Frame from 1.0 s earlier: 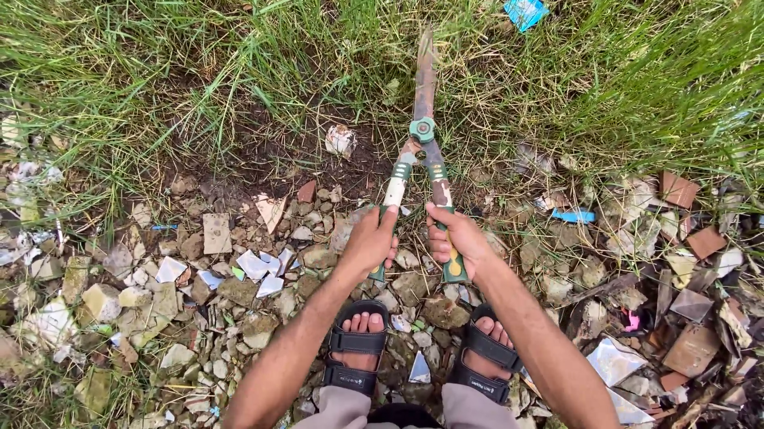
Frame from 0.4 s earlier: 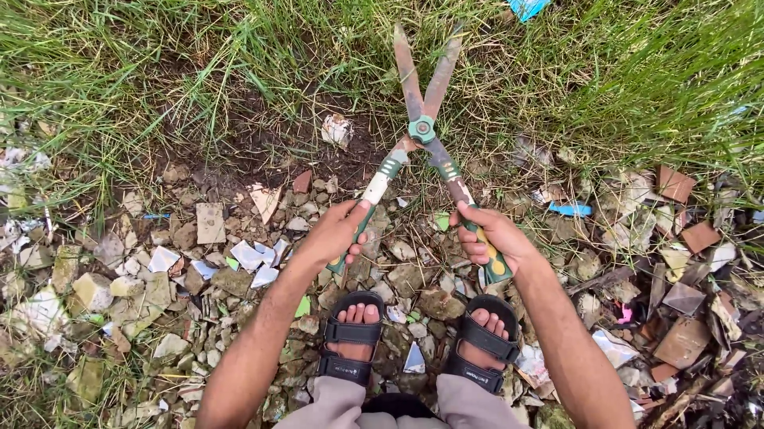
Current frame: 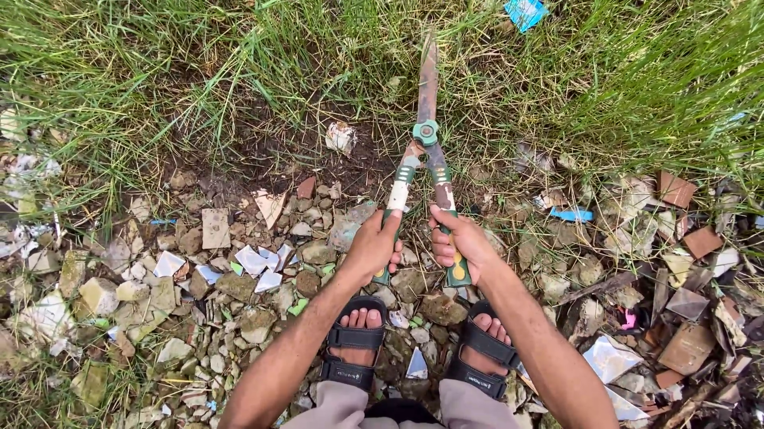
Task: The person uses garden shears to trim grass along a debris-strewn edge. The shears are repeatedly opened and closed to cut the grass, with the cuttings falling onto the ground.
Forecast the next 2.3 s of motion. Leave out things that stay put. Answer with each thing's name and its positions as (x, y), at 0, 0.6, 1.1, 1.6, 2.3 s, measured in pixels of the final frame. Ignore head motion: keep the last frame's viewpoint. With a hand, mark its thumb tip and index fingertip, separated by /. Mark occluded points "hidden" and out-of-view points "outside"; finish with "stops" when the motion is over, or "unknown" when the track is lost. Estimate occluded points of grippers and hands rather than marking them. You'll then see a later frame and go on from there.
green-handled garden shears: (425, 136) (435, 174) (412, 151) (430, 138) (406, 124)
left hand: (395, 212)/(402, 226) (372, 246)/(376, 264) (381, 230)/(386, 240) (374, 213)/(378, 225) (368, 209)/(365, 207)
right hand: (432, 207)/(431, 223) (481, 244)/(480, 264) (428, 218)/(419, 241) (475, 205)/(456, 229) (421, 196)/(410, 220)

